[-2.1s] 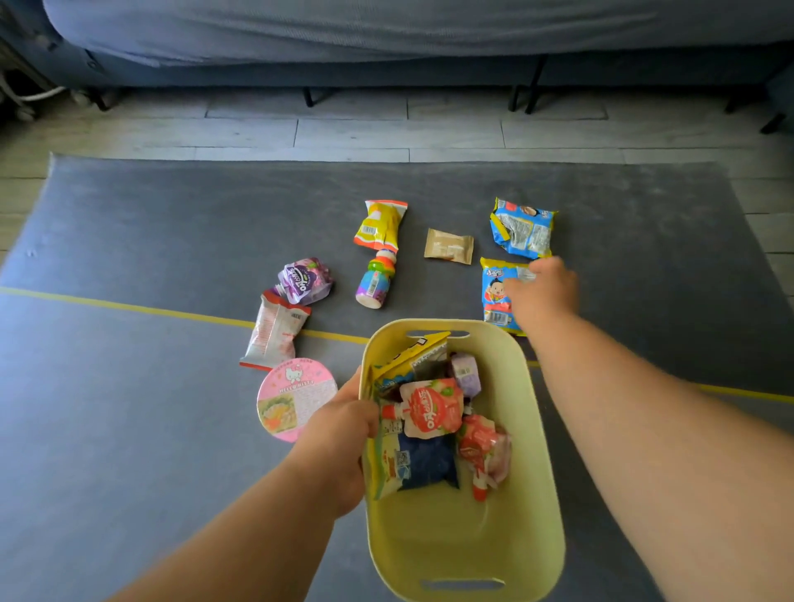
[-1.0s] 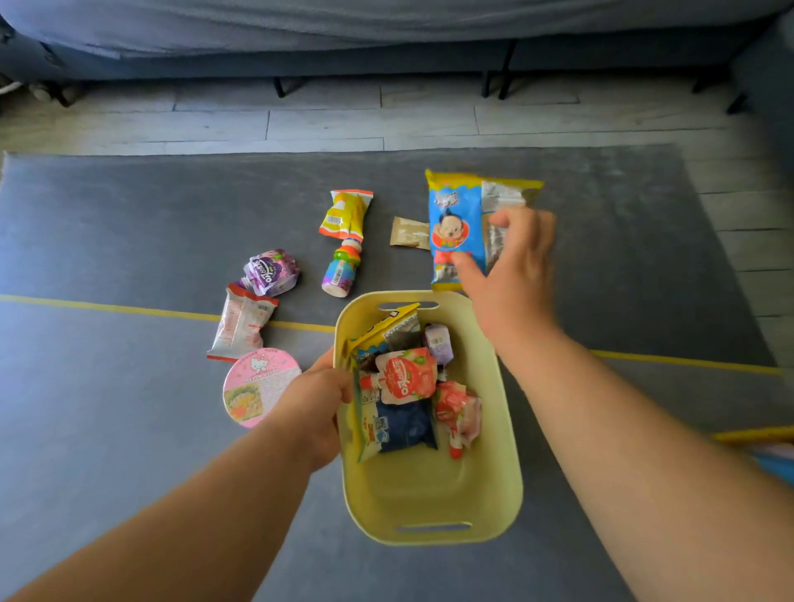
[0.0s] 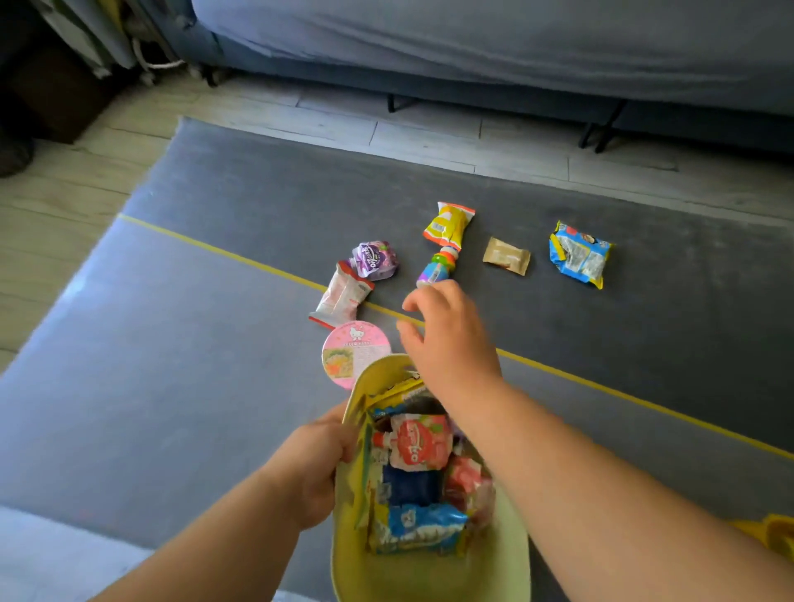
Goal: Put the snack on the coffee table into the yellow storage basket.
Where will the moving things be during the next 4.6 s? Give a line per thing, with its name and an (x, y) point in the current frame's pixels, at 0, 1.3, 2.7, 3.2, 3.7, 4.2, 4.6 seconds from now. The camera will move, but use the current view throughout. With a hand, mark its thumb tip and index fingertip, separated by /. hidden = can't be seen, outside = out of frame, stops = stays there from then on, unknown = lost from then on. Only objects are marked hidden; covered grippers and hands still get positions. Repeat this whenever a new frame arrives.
pale yellow storage basket: (431, 490) (400, 401) (329, 389) (372, 378) (391, 386) (339, 358) (320, 356)
pink instant noodle cup: (355, 353) (372, 357) (344, 312) stops
white and red snack packet: (341, 295) (341, 295) (329, 301) (343, 242) (370, 322) (346, 304) (346, 304)
left hand: (355, 467)/(398, 420) (328, 381)/(360, 350) (268, 388)/(308, 340) (300, 362)/(336, 324) (320, 362)/(349, 335) (276, 325)/(304, 307) (255, 343)/(292, 310)
right hand: (403, 318)/(408, 308) (360, 403)/(373, 306) (334, 302)/(333, 301) (349, 248)/(356, 234) (376, 318)/(386, 322) (358, 228)/(355, 223) (359, 275)/(351, 241)

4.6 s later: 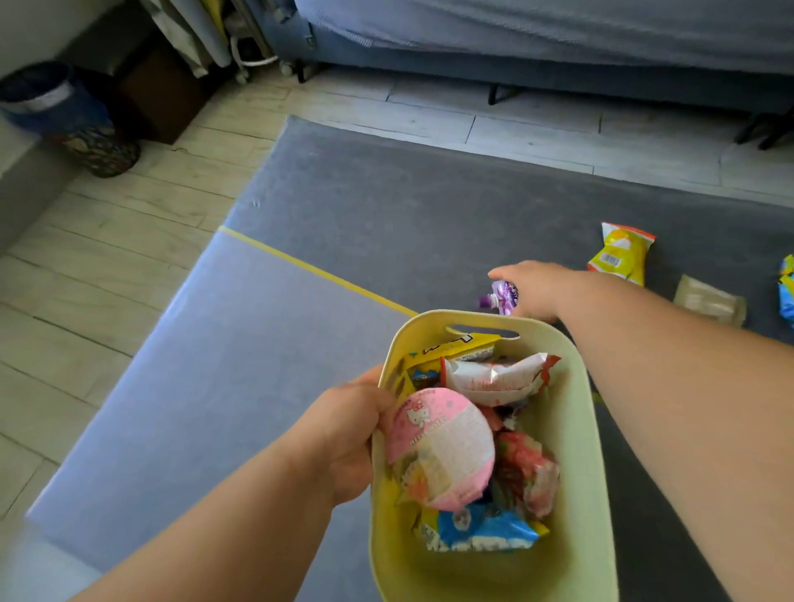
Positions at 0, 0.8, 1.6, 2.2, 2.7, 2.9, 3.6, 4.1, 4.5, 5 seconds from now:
pale yellow storage basket: (493, 462) (585, 466) (581, 491) (573, 489) (563, 445) (558, 423) (566, 425) (605, 418) (614, 416) (629, 386)
purple jelly pouch: (502, 298) (614, 369) (600, 358) stops
small colorful bottle: (621, 310) (621, 310) (611, 323) (600, 319) (740, 285) (681, 357) (625, 415) (670, 425) (670, 425) hidden
yellow snack bag with orange edges: (622, 253) (622, 253) (622, 253) (622, 253) (622, 253) (622, 253) (622, 253) (633, 243) (634, 247) outside
left hand: (398, 429)/(446, 383) (478, 423)/(517, 394) (491, 426)/(475, 367) (539, 319)/(517, 326) (459, 359)/(461, 374) (457, 371)/(454, 387) (486, 330)/(472, 324) (510, 293)/(509, 300) (509, 288)/(510, 296) (557, 288)/(542, 293)
right hand: (506, 321)/(492, 273) (636, 409)/(609, 318) (651, 327)/(634, 294) (594, 349)/(589, 332) (747, 327)/(731, 326) (702, 425)/(698, 417) (708, 357)/(678, 337) (601, 292)/(588, 254) (594, 286)/(585, 262) (771, 319)/(751, 292)

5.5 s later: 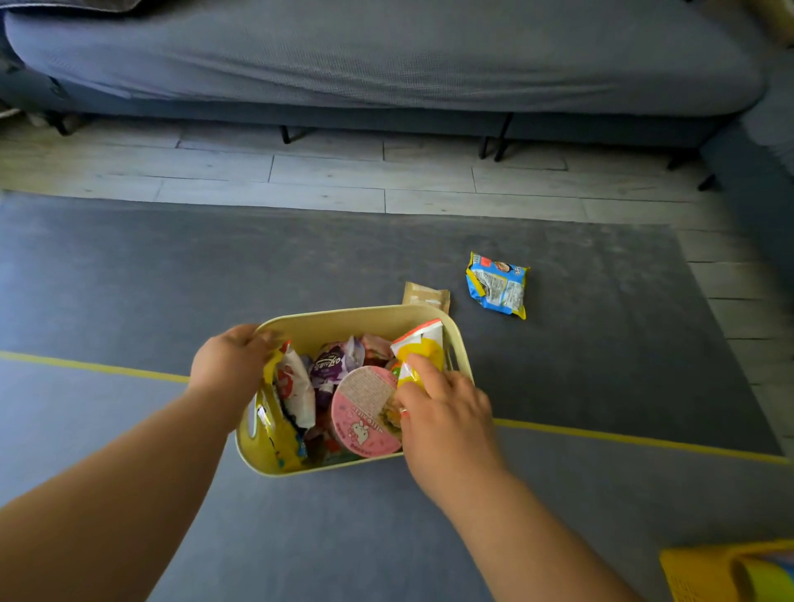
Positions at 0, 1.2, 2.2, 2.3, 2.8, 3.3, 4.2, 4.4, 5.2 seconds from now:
pale yellow storage basket: (354, 391) (376, 390) (376, 394) (378, 396) (398, 399) (444, 411) (437, 404) (427, 401) (443, 399)
yellow snack bag with orange edges: (419, 351) (502, 403) stops
small tan snack packet: (426, 297) (411, 297) (375, 352) (376, 359) (405, 362) (405, 362) hidden hidden hidden
blue snack bag with silver label: (498, 284) (498, 284) (498, 284) (498, 284) (498, 284) (492, 278) (452, 265) (431, 311) (393, 368)
left hand: (275, 331)/(275, 337) (282, 319)/(290, 328) (300, 327)/(305, 335) (304, 329)/(311, 337) (318, 326)/(321, 330) (354, 326)/(362, 333) (361, 330)/(363, 332) (371, 346)/(368, 341) (341, 404)/(365, 354)
right hand: (411, 437)/(406, 417) (418, 312)/(426, 306) (391, 350)/(401, 369) (389, 361)/(390, 371) (421, 278)/(409, 269) (470, 313)/(477, 256) (480, 288)/(445, 244) (467, 334)/(425, 279) (366, 408)/(372, 338)

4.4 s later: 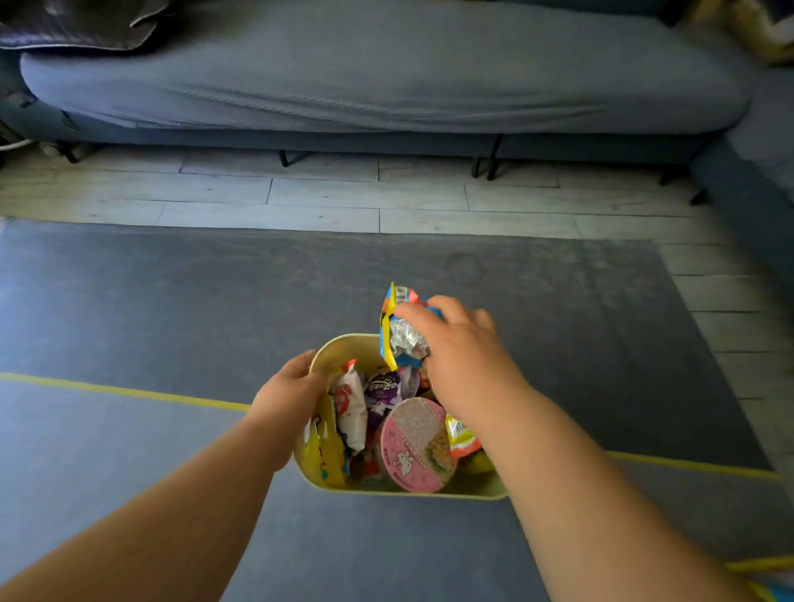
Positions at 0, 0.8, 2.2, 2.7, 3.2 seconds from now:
pale yellow storage basket: (399, 417) (416, 415) (573, 432) outside (774, 460)
blue snack bag with silver label: (406, 328) (371, 385) (733, 426) stops
left hand: (344, 363)/(343, 357) (314, 420)/(340, 371) (461, 416)/(485, 395) (716, 464)/(746, 435) (697, 452)/(695, 421)
right hand: (437, 350)/(394, 297) (339, 424)/(346, 354) (735, 422)/(736, 378) outside outside

